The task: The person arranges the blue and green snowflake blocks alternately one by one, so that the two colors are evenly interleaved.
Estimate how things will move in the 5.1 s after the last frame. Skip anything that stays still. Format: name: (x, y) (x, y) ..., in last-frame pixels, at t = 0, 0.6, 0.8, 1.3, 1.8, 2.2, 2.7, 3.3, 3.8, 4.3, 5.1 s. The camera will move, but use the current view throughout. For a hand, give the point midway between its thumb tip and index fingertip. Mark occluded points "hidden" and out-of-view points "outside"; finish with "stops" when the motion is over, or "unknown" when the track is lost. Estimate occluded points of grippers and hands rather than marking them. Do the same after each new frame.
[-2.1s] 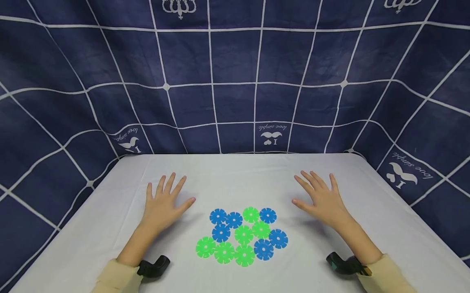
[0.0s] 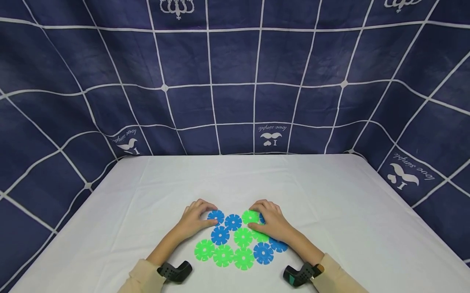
blue snowflake block: (216, 217) (212, 213) (212, 211) (194, 202) stops
green snowflake block: (250, 217) (250, 215) (250, 216) (250, 216) (249, 217) (250, 217) (249, 219) (251, 218) (249, 213) (230, 205) (213, 203)
left hand: (214, 219) (211, 212) (209, 209) (192, 201) (186, 201) (188, 202) stops
right hand: (247, 220) (247, 217) (246, 217) (247, 217) (244, 217) (245, 217) (243, 220) (245, 214) (243, 210) (227, 203) (209, 203)

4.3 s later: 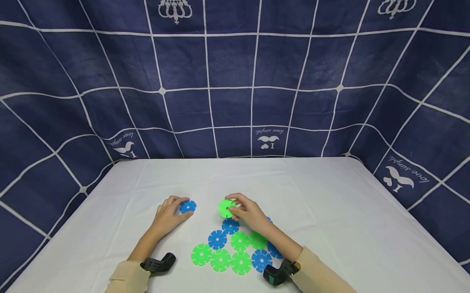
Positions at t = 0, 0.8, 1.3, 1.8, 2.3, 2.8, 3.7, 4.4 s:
green snowflake block: (228, 208) (210, 206) (207, 207) stops
right hand: (224, 206) (206, 206) (204, 208) (202, 211) (202, 210) (201, 211) (215, 214) (226, 224)

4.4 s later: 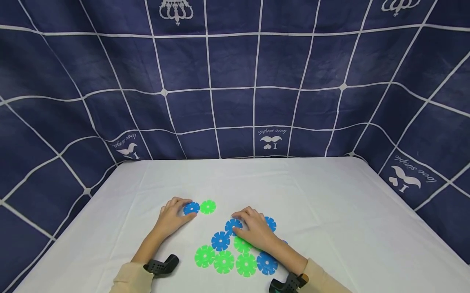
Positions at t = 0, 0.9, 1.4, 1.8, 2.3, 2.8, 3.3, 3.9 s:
blue snowflake block: (234, 227) (235, 224) (232, 225) (234, 226) (236, 226) (235, 221) (228, 202) (225, 206)
right hand: (229, 226) (229, 226) (226, 226) (227, 227) (228, 227) (230, 220) (225, 202) (221, 204)

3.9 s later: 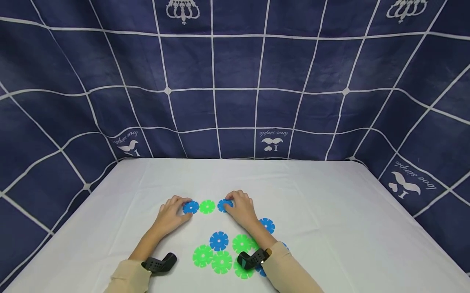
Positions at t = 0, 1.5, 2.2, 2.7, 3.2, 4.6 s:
right hand: (221, 204) (220, 211) (220, 210) (220, 210) (221, 208) (235, 242)

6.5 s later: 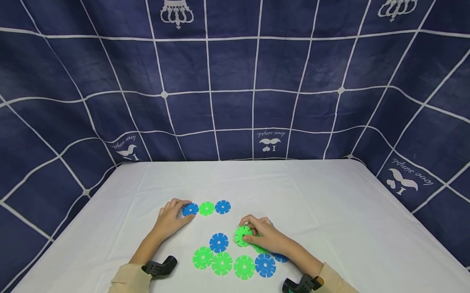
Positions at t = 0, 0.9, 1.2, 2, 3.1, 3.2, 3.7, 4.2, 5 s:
green snowflake block: (244, 236) (244, 222) (244, 210) (242, 203) (239, 206) (238, 206) stops
right hand: (238, 236) (238, 219) (239, 208) (238, 205) (236, 210) (235, 211) (234, 211) (233, 212) (212, 239)

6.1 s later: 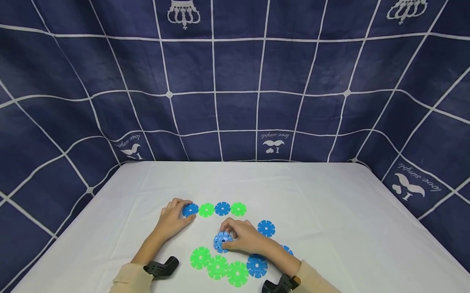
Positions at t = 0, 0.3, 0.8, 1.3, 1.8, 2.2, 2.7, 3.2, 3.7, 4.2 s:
blue snowflake block: (223, 242) (224, 240) (231, 230) (247, 208) (255, 206) stops
right hand: (217, 244) (217, 241) (223, 229) (241, 205) (251, 203) (253, 204) (251, 210) stops

